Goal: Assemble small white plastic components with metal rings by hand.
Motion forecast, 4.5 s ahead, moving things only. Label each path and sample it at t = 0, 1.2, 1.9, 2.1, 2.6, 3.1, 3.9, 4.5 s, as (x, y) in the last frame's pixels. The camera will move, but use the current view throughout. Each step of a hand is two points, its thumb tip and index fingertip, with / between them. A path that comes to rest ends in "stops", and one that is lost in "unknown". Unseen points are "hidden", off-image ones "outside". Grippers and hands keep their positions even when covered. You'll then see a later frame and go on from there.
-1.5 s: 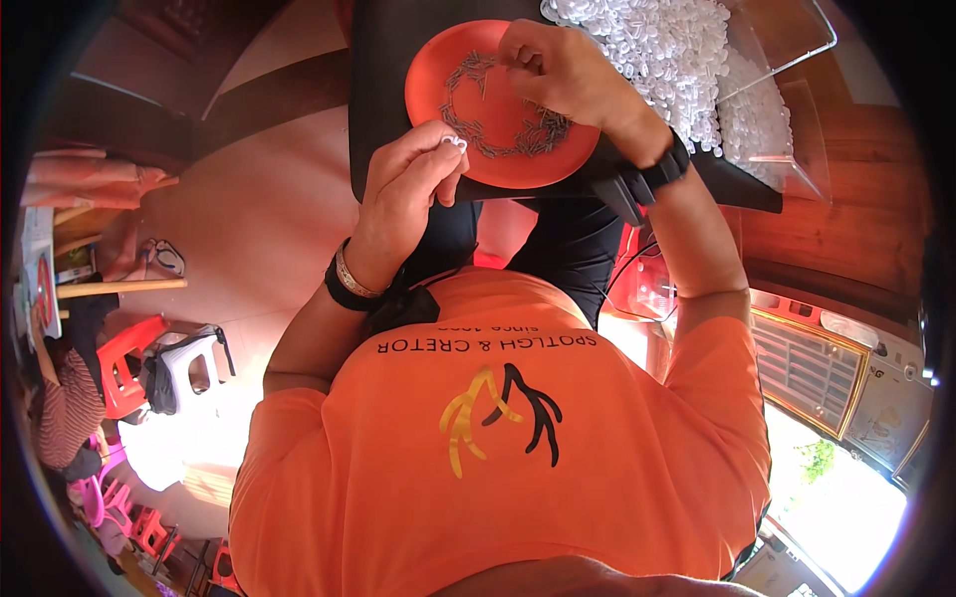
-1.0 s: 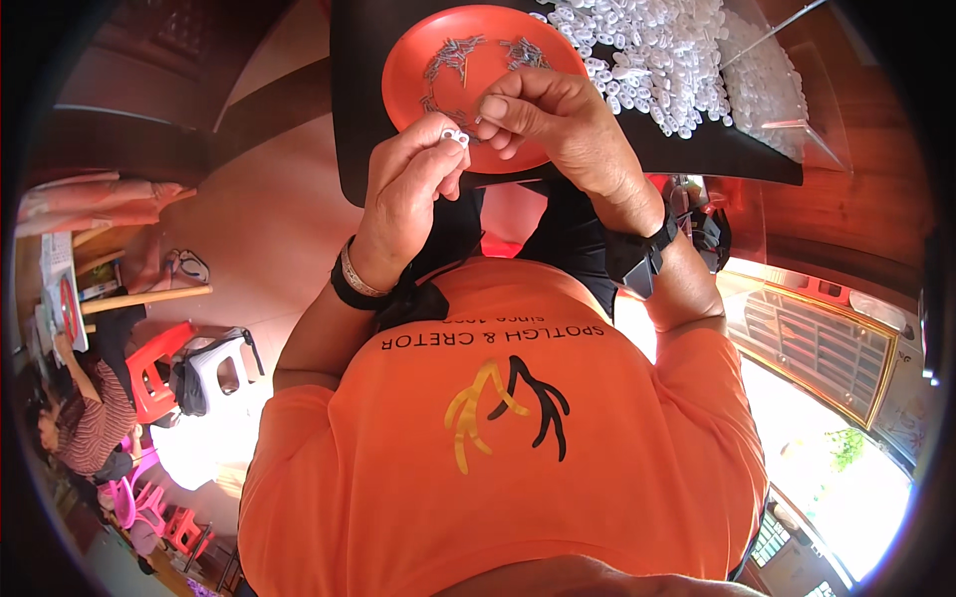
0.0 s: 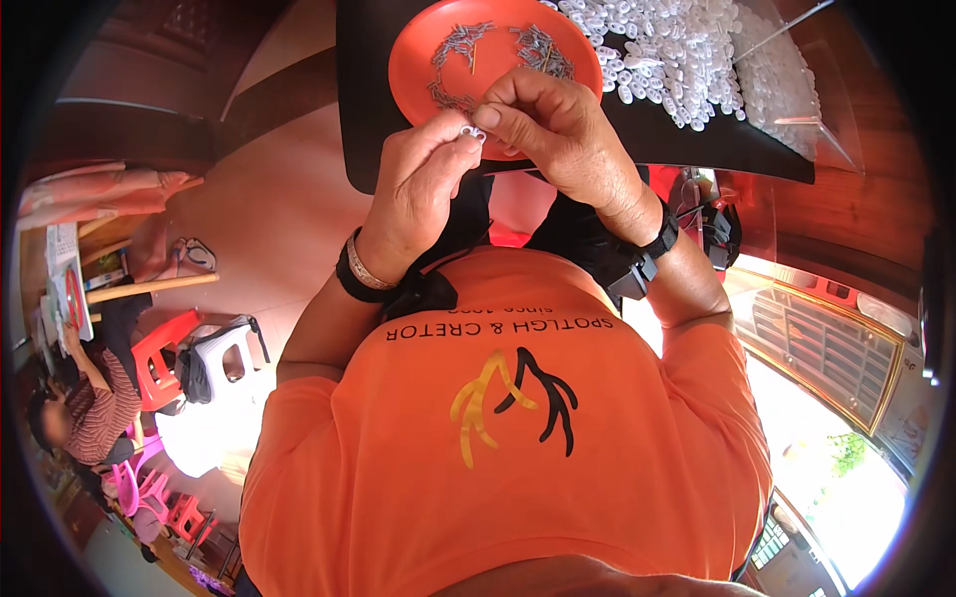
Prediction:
white plastic double-loop insert: (472, 133) hidden (461, 138) (457, 135) (482, 113) (478, 117) (486, 119) (491, 129)
small metal spring: (476, 127) hidden (469, 128) (466, 124) (490, 103) (484, 108) hidden hidden
white oval two-hole plastic shell: hidden hidden hidden (611, 64) (507, 92) (492, 93) (485, 103) (489, 114)
left hand: (474, 137)/(468, 166) (480, 152)/(468, 177) (462, 136)/(453, 170) (460, 136)/(452, 166) (483, 115)/(476, 147) (479, 121)/(475, 151) (479, 112)/(500, 123) (474, 107)/(500, 122)
right hand: (483, 116)/(484, 124) (491, 136)/(496, 142) (610, 83)/(604, 72) (621, 69)/(618, 62) (523, 87)/(507, 83) (510, 94)/(498, 85) (489, 142)/(492, 100) (492, 142)/(492, 99)

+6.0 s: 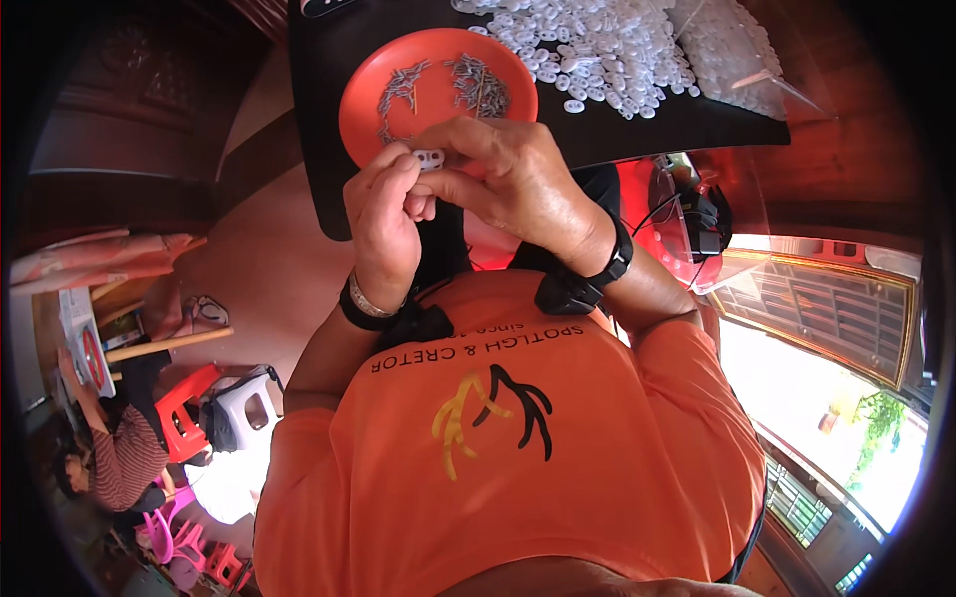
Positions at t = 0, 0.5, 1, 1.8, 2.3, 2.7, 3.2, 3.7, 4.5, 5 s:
white oval two-hole plastic shell: (427, 160) (438, 168) (433, 166) (769, 17) hidden hidden hidden hidden hidden hidden
white plastic double-loop insert: hidden hidden hidden hidden hidden hidden (475, 174) (434, 183) (377, 198) (400, 206)
left hand: (404, 157)/(424, 181) (407, 161)/(443, 164) (406, 162)/(423, 186) (393, 164)/(422, 182) (389, 163)/(416, 180) (397, 164)/(425, 182) (453, 155)/(477, 184) (432, 160)/(444, 181) (369, 198)/(379, 216) (392, 203)/(401, 220)
right hand: (425, 188)/(425, 150) (438, 184)/(427, 151) (430, 194)/(429, 152) (762, 23)/(775, 17) (639, 113)/(637, 111) (622, 98)/(627, 101) (498, 176)/(485, 161) (454, 179)/(444, 151) (457, 72)/(454, 65) (441, 88)/(432, 81)

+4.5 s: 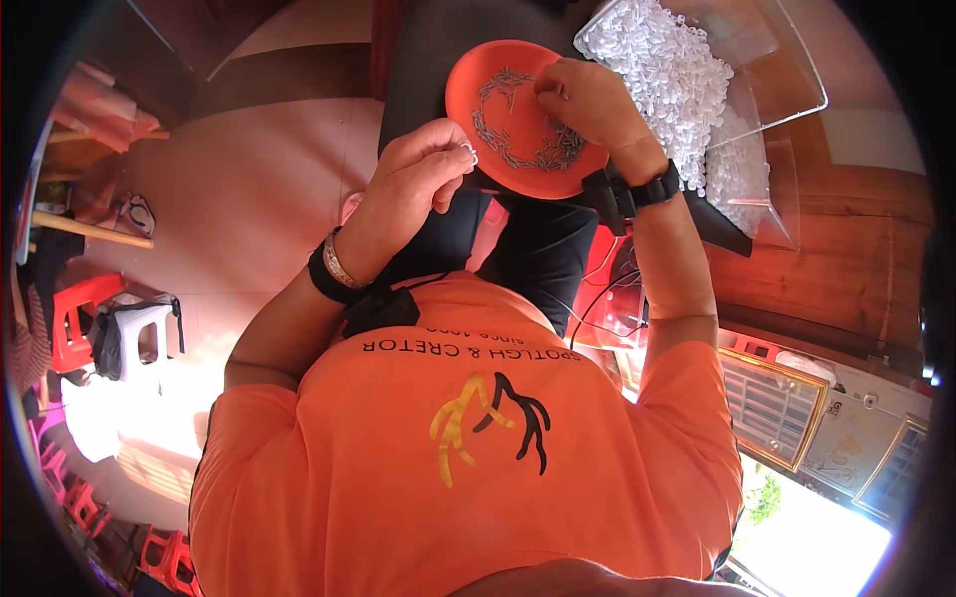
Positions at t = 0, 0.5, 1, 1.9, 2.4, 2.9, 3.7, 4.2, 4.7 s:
white plastic double-loop insert: (471, 154) (482, 172) (489, 171) (512, 148) (513, 156) (508, 160) (499, 167) (511, 163) (514, 167)
small metal spring: hidden hidden hidden (519, 142) (518, 150) (515, 154) (509, 160) (520, 157) (524, 162)
white oval two-hole plastic shell: hidden hidden hidden hidden hidden hidden (616, 158) (563, 154) (536, 152)
left hand: (466, 149)/(458, 171) (480, 166)/(473, 186) (487, 167)/(479, 188) (511, 147)/(503, 165) (511, 153)/(499, 172) (514, 160)/(503, 180) (498, 159)/(491, 181) (510, 157)/(504, 177) (510, 165)/(499, 185)
right hand: (549, 91)/(547, 83) (532, 96)/(526, 86) (550, 105)/(550, 97) (532, 134)/(519, 146) (528, 144)/(520, 158) (516, 159)/(515, 166) (618, 164)/(620, 154) (576, 158)/(569, 143) (553, 156)/(545, 140)

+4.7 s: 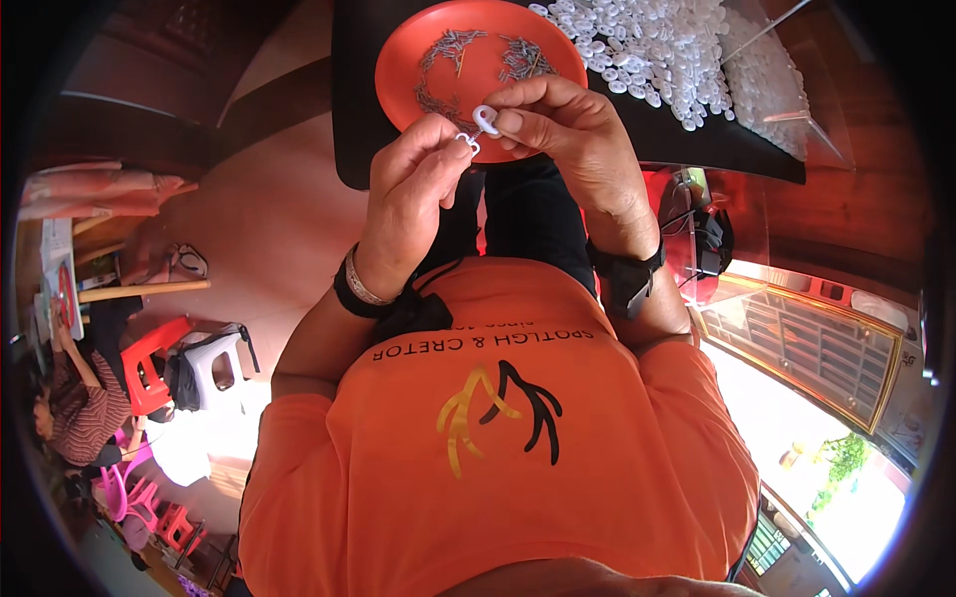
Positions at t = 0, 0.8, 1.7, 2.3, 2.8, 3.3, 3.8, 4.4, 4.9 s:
white oval two-hole plastic shell: (485, 119) (468, 124) (475, 141) (456, 150) (467, 149) (460, 154) hidden hidden hidden
left hand: (461, 143)/(459, 167) (455, 132)/(463, 155) (445, 128)/(470, 143) (428, 130)/(460, 142) (438, 136)/(465, 151) (428, 137)/(460, 149) (418, 134)/(450, 148) (425, 144)/(452, 159) (425, 144)/(452, 158)
right hand: (505, 118)/(494, 103) (472, 156)/(474, 118) (469, 162)/(473, 132) (462, 167)/(451, 127) (459, 166)/(463, 131) (460, 169)/(460, 136) (805, 35)/(816, 30) (615, 43)/(610, 38) (616, 45)/(614, 40)

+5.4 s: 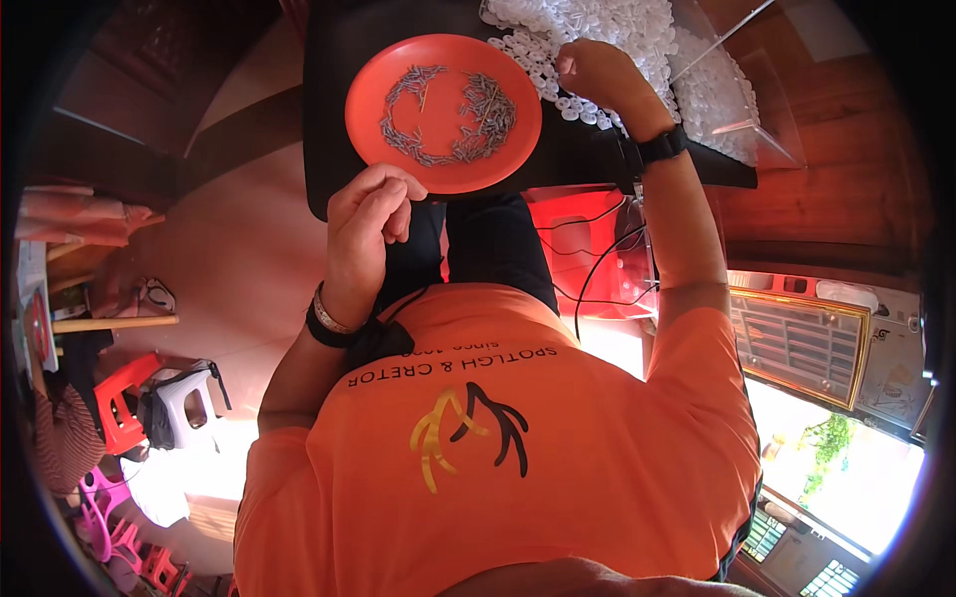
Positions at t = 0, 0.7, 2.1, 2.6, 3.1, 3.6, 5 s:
white plastic double-loop insert: hidden (545, 63) (394, 187) (395, 186) (394, 186) (399, 180) (422, 180)
left hand: (395, 180)/(419, 195) (397, 181)/(420, 194) (385, 187)/(396, 207) (385, 186)/(396, 206) (384, 186)/(394, 206) (391, 178)/(402, 201) (416, 183)/(415, 206)
right hand: (566, 75)/(567, 67) (554, 67)/(554, 60) (472, 109)/(471, 102) (420, 120)/(416, 112) (421, 118)/(419, 109) (446, 105)/(453, 100) (432, 167)/(437, 169)

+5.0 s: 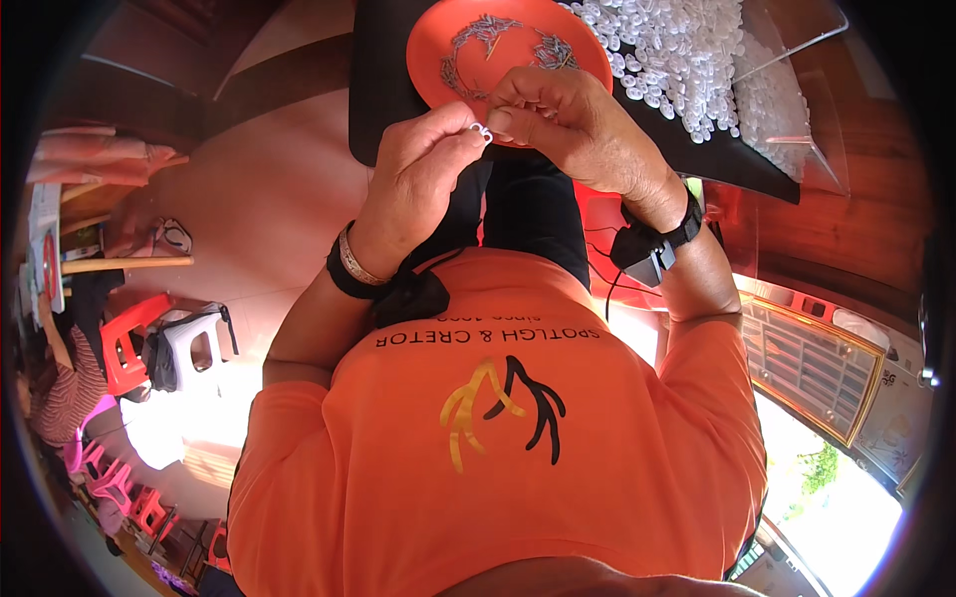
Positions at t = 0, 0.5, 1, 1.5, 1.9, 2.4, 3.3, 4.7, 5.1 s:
small metal spring: (487, 125) (487, 129) (484, 126) (480, 123) (476, 129) (498, 109) (488, 116) hidden hidden
white oval two-hole plastic shell: hidden hidden hidden hidden (616, 35) (567, 68) (500, 102) (483, 119) (490, 128)
left hand: (475, 135)/(469, 160) (474, 136)/(469, 160) (476, 144)/(457, 173) (464, 128)/(464, 158) (462, 136)/(461, 165) (483, 116)/(482, 146) (478, 123)/(477, 151) (470, 110)/(493, 124) (464, 113)/(490, 127)
right hand: (494, 121)/(497, 124) (497, 121)/(497, 123) (494, 130)/(495, 132) (616, 30)/(610, 28) (612, 38)/(618, 31) (582, 67)/(554, 48) (515, 101)/(498, 88) (484, 152)/(490, 108) (485, 146)/(485, 110)

